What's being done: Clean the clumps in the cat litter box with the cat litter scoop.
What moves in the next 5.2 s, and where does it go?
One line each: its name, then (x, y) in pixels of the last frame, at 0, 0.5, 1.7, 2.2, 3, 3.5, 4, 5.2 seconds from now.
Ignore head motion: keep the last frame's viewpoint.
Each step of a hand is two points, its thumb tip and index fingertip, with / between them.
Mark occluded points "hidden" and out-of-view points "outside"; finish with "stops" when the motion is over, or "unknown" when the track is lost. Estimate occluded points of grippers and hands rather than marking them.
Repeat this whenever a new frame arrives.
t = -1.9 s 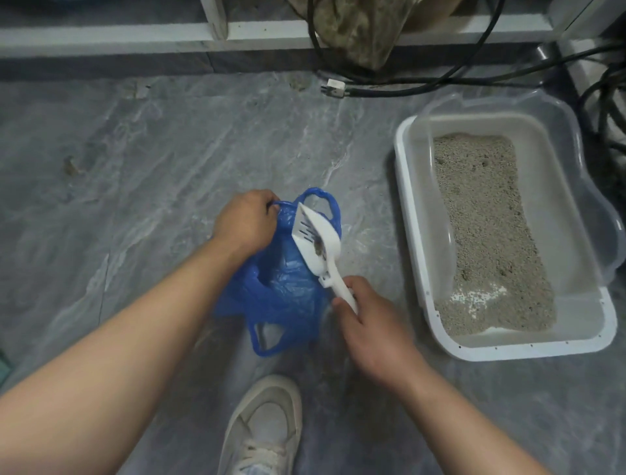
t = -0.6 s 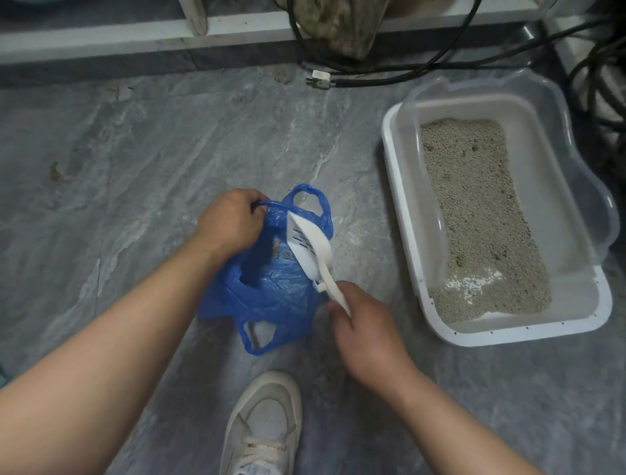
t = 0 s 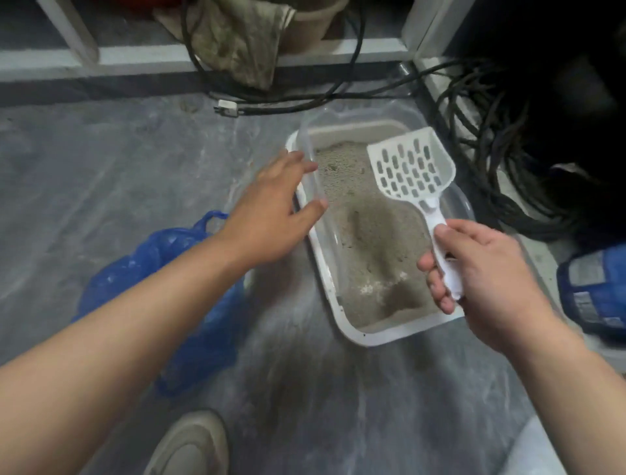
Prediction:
white slotted litter scoop: (421, 188) (434, 249) (415, 277) (409, 305) (365, 279) (352, 240) (342, 191) (333, 182)
left hand: (324, 199)/(314, 166) (349, 235)/(345, 189) (336, 241)/(338, 196) (338, 240)/(339, 197) (332, 240)/(336, 198) (332, 240)/(336, 195) stops
right hand: (435, 231)/(426, 240) (458, 276)/(453, 275) (451, 286)/(457, 304) (431, 288)/(433, 302) (383, 291)/(376, 303) (359, 254)/(350, 269) (350, 199)/(342, 210) (334, 197)/(333, 211)

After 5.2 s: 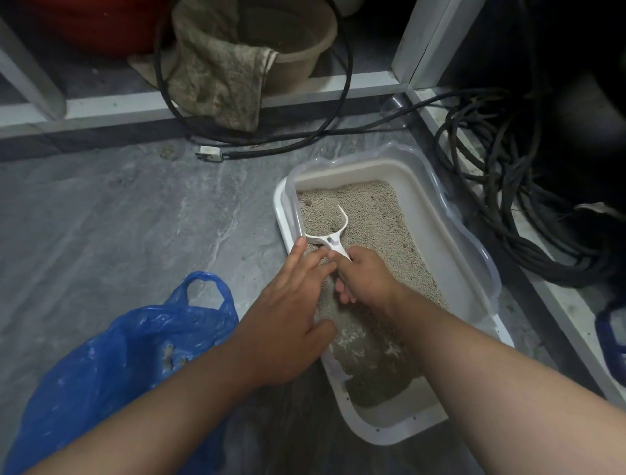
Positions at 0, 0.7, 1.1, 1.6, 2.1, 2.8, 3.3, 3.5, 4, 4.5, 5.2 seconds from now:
white slotted litter scoop: (330, 235) (328, 230) (341, 231) (369, 260) (377, 272) (380, 282) (383, 286) (384, 286) (400, 285) (402, 289) (183, 385)
blue plastic bag with handles: (127, 367) (127, 367) (127, 367) (127, 367) (127, 367) (127, 367) (127, 367) (127, 367) (127, 367) (127, 367) (132, 425)
left hand: (329, 320)/(338, 255) (330, 320)/(342, 261) (324, 321)/(335, 262) (332, 320)/(341, 261) (334, 319)/(342, 261) (336, 319)/(342, 262) (337, 318)/(343, 262) (336, 318)/(342, 263) (340, 319)/(340, 261) (314, 317)/(294, 229) (104, 376)/(121, 305)
right hand: (332, 252)/(332, 268) (327, 240)/(330, 263) (343, 249)/(344, 274) (370, 281)/(372, 307) (380, 292)/(381, 318) (386, 302)/(389, 333) (387, 308)/(389, 334) (390, 308)/(393, 335) (401, 310)/(405, 336) (407, 329)/(415, 357) (208, 436)/(222, 427)

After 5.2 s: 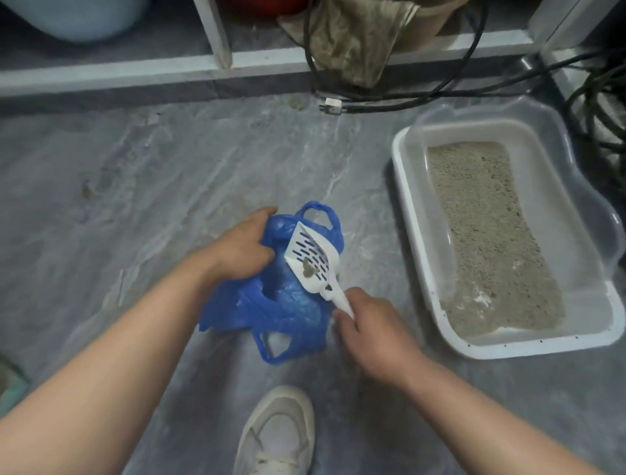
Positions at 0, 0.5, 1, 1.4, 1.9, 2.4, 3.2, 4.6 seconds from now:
white slotted litter scoop: (319, 269) (312, 267) (323, 270) (382, 206) (545, 228) (490, 272) (445, 205) (464, 213)
blue plastic bag with handles: (277, 292) (274, 293) (274, 292) (267, 256) stops
left hand: (264, 253)/(274, 209) (256, 249)/(269, 207) (260, 250)/(271, 206) (318, 197)/(312, 155) (487, 208)/(471, 160) (444, 221)/(459, 168) (434, 217)/(438, 163) (433, 216)/(439, 165)
right hand: (336, 307)/(343, 307) (338, 300)/(338, 300) (341, 298)/(346, 302) (389, 251)/(388, 263) (540, 252)/(531, 258) (503, 291)/(500, 300) (443, 212)/(442, 221) (473, 228)/(470, 251)

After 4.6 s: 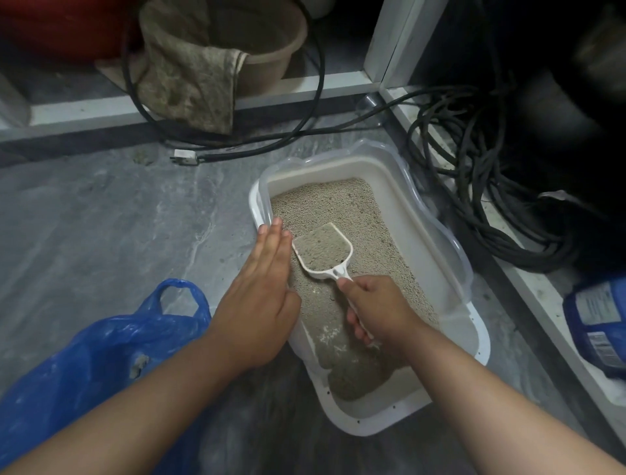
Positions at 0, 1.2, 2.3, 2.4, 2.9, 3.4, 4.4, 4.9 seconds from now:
white slotted litter scoop: (331, 264) (303, 225) (359, 284) (359, 285) (366, 284) (368, 283) (213, 372) (165, 376)
blue plastic bag with handles: (106, 370) (106, 370) (106, 370) (106, 370) (106, 370) (106, 370) (106, 370) (117, 423)
left hand: (289, 286)/(286, 226) (285, 286)/(283, 227) (297, 282)/(289, 227) (296, 282)/(288, 227) (298, 281)/(289, 227) (298, 282)/(289, 227) (101, 358)/(124, 281) (95, 349)/(116, 299)
right hand: (342, 280)/(345, 305) (309, 244)/(303, 256) (369, 307)/(362, 328) (369, 307)/(363, 328) (377, 307)/(370, 330) (378, 308)/(371, 331) (236, 427)/(230, 431) (203, 427)/(199, 424)

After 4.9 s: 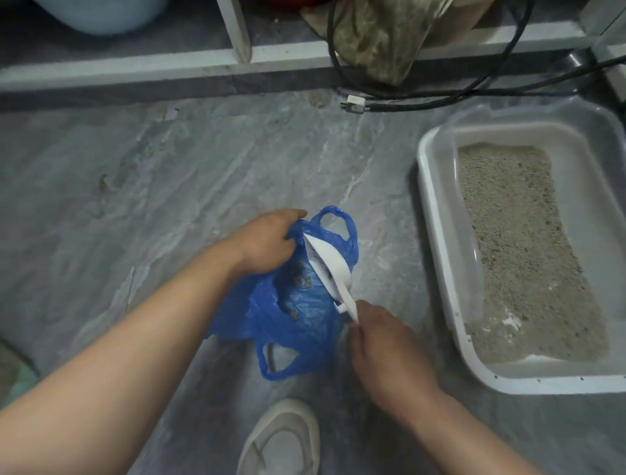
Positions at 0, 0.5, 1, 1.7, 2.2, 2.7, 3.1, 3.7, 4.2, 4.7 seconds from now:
white slotted litter scoop: (334, 275) (334, 281) (383, 240) (559, 299) (505, 269) (494, 205) (508, 212) (528, 189) (538, 199) (531, 233)
blue plastic bag with handles: (289, 299) (288, 299) (285, 263) stops
left hand: (285, 240)/(299, 209) (280, 235)/(300, 205) (315, 198)/(324, 165) (504, 231)/(491, 169) (489, 230)/(490, 173) (485, 228)/(488, 175) (482, 228)/(486, 173) (477, 228)/(485, 176) stops
right hand: (358, 323)/(352, 321) (356, 320)/(353, 318) (395, 288)/(387, 296) (572, 323)/(564, 338) (515, 288)/(503, 291) (491, 214)/(480, 213) (513, 225)/(507, 215) (524, 195)/(510, 214) (534, 221)/(519, 232) (527, 253)/(519, 266)

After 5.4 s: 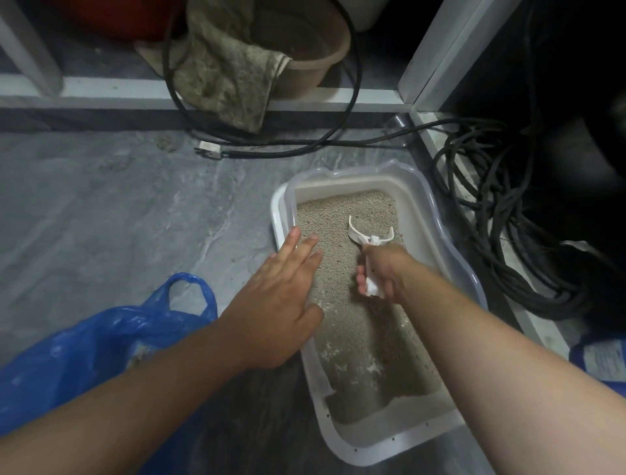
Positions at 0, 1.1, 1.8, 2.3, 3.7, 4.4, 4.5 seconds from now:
white slotted litter scoop: (372, 238) (389, 301) (394, 311) (392, 314) (366, 319) (171, 382) (169, 386)
blue plastic bag with handles: (106, 360) (106, 360) (106, 360) (106, 360) (106, 360) (119, 416) (125, 416)
left hand: (318, 299)/(325, 242) (324, 305)/(326, 245) (321, 306)/(323, 245) (319, 305)/(321, 246) (313, 279)/(311, 229) (102, 372)/(111, 291) (95, 373)/(112, 297)
right hand: (364, 251)/(358, 257) (388, 325)/(383, 343) (395, 336)/(392, 356) (394, 343)/(397, 361) (365, 371)/(366, 377) (191, 440)/(200, 427) (192, 432)/(198, 423)

